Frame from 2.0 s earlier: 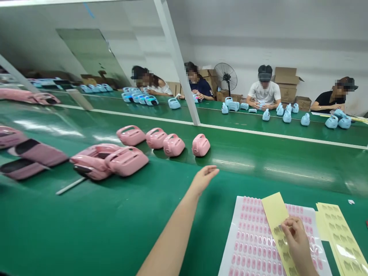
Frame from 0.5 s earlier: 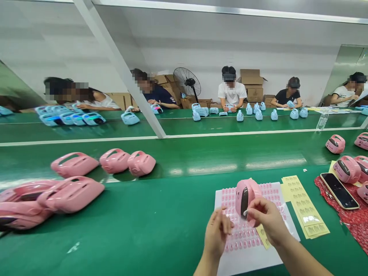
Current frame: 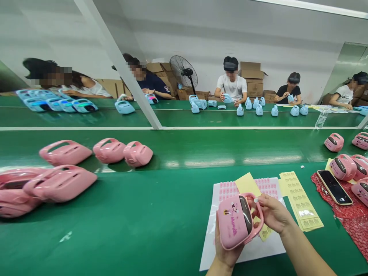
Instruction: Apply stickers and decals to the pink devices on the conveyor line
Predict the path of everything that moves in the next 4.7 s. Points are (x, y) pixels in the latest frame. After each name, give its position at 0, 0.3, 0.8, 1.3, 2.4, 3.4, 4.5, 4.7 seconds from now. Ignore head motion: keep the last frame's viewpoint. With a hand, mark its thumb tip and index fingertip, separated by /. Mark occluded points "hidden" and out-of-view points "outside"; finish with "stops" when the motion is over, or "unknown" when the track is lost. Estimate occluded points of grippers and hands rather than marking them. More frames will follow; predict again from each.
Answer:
pink toy speaker with handle: (237, 221) (237, 212) (243, 212) (243, 212) (233, 211) (230, 213) (231, 209) (231, 210)
right hand: (259, 200)/(261, 203) (261, 198)/(264, 201) (248, 207)/(252, 208) (247, 206)/(252, 207) (257, 196)/(255, 195) (267, 180)/(264, 183) (244, 205)/(243, 210) (245, 205)/(244, 212)

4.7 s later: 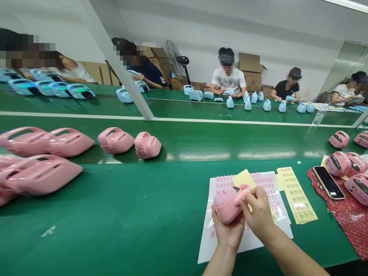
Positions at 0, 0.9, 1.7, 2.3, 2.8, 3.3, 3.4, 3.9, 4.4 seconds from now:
pink toy speaker with handle: (229, 204) (243, 203) (251, 207) (252, 207) (251, 205) (256, 210) (254, 209) (270, 145) (275, 143)
left hand: (220, 202)/(234, 190) (239, 220)/(227, 186) (248, 226)/(243, 193) (247, 226)/(242, 193) (245, 225)/(238, 193) (248, 240)/(238, 196) (246, 242)/(232, 192) (246, 209)/(244, 194) (247, 209)/(250, 200)
right hand: (243, 199)/(241, 206) (262, 182)/(260, 176) (252, 202)/(245, 198) (252, 202)/(246, 206) (253, 204)/(242, 189) (245, 195)/(242, 183) (247, 194)/(245, 194) (274, 146)/(274, 145) (266, 169)/(265, 162)

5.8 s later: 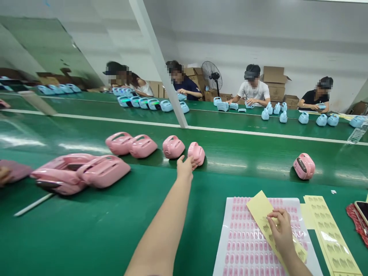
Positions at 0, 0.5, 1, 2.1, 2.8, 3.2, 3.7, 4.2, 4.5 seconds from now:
pink toy speaker with handle: (196, 154) (200, 154) (239, 191) (255, 270) (260, 248) (262, 247) (262, 246) (246, 231) (240, 226)
left hand: (195, 155)/(192, 152) (201, 148)/(200, 148) (247, 210)/(249, 204) (227, 217)/(252, 216) (246, 217)/(243, 205) (250, 219)/(244, 207) (251, 219)/(245, 208) (233, 214)/(236, 204) (221, 218)/(230, 203)
right hand: (268, 218)/(267, 219) (270, 219)/(270, 205) (271, 214)/(283, 194) (275, 208)/(282, 182) (269, 225)/(271, 225) (266, 230)/(267, 229) (265, 231)/(267, 233) (280, 214)/(279, 216) (269, 219)/(265, 219)

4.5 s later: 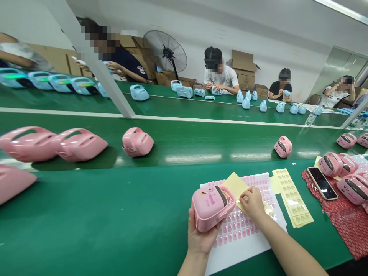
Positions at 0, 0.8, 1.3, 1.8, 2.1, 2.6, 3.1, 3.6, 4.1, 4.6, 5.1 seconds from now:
pink toy speaker with handle: (212, 206) (211, 205) (216, 206) (215, 207) (215, 207) (216, 206) (238, 215) (238, 213) (237, 213) (237, 214) (240, 216)
yellow sticker sheet: (245, 199) (253, 214) stops
left hand: (192, 210)/(201, 194) (187, 213)/(208, 193) (196, 212)/(214, 194) (196, 212)/(214, 195) (196, 212)/(216, 194) (204, 216)/(208, 195) (240, 230)/(230, 204) (238, 225)/(232, 202) (238, 225)/(231, 202) (240, 224)/(232, 205) (240, 227)/(235, 208)
right hand: (242, 199)/(239, 200) (243, 188)/(244, 191) (225, 204)/(226, 210) (225, 206)/(224, 212) (224, 206)/(231, 189) (252, 179)/(250, 178) (238, 205)/(240, 206) (239, 209)/(239, 210) (239, 208)/(238, 211) (238, 206)/(237, 190) (243, 210)/(240, 191)

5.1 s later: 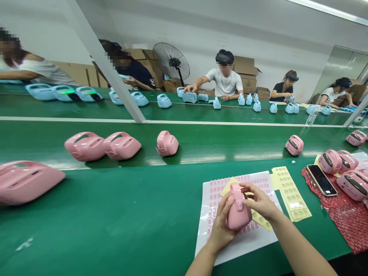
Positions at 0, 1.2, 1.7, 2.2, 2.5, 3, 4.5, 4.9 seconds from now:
pink toy speaker with handle: (239, 209) (236, 209) (234, 208) (236, 209) (253, 158) (256, 140) (267, 140) (267, 140)
left hand: (240, 219)/(233, 200) (241, 222)/(234, 201) (241, 222)/(233, 201) (238, 234)/(226, 193) (245, 201)/(244, 192) (241, 200)/(245, 204) (247, 207)/(245, 193) (246, 207)/(245, 193)
right hand: (241, 202)/(238, 186) (240, 204)/(240, 198) (239, 207)/(240, 198) (244, 192)/(247, 195) (263, 158)/(265, 162) (260, 141)/(261, 141) (249, 198)/(248, 201) (249, 198)/(247, 203)

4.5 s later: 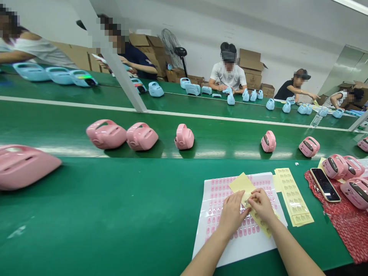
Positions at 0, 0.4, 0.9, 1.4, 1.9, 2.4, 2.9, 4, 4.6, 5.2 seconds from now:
pink toy speaker with handle: (184, 137) (184, 137) (184, 137) (184, 137) (210, 133) (245, 186) (250, 222) (241, 208) (239, 206) (245, 204)
left hand: (248, 207)/(246, 192) (247, 208)/(246, 193) (248, 214)/(246, 193) (188, 140)/(183, 139) (205, 139)/(202, 144) (244, 217)/(247, 210) (221, 210)/(241, 203) (232, 198)/(231, 193) (232, 197)/(232, 194) (241, 198)/(230, 193)
right hand: (250, 198)/(249, 202) (250, 198)/(248, 203) (253, 196)/(251, 198) (245, 203)/(248, 188) (246, 201)/(253, 183) (251, 192)/(260, 174) (252, 193)/(256, 177) (244, 200)/(246, 203) (243, 203)/(242, 204) (252, 200)/(250, 207)

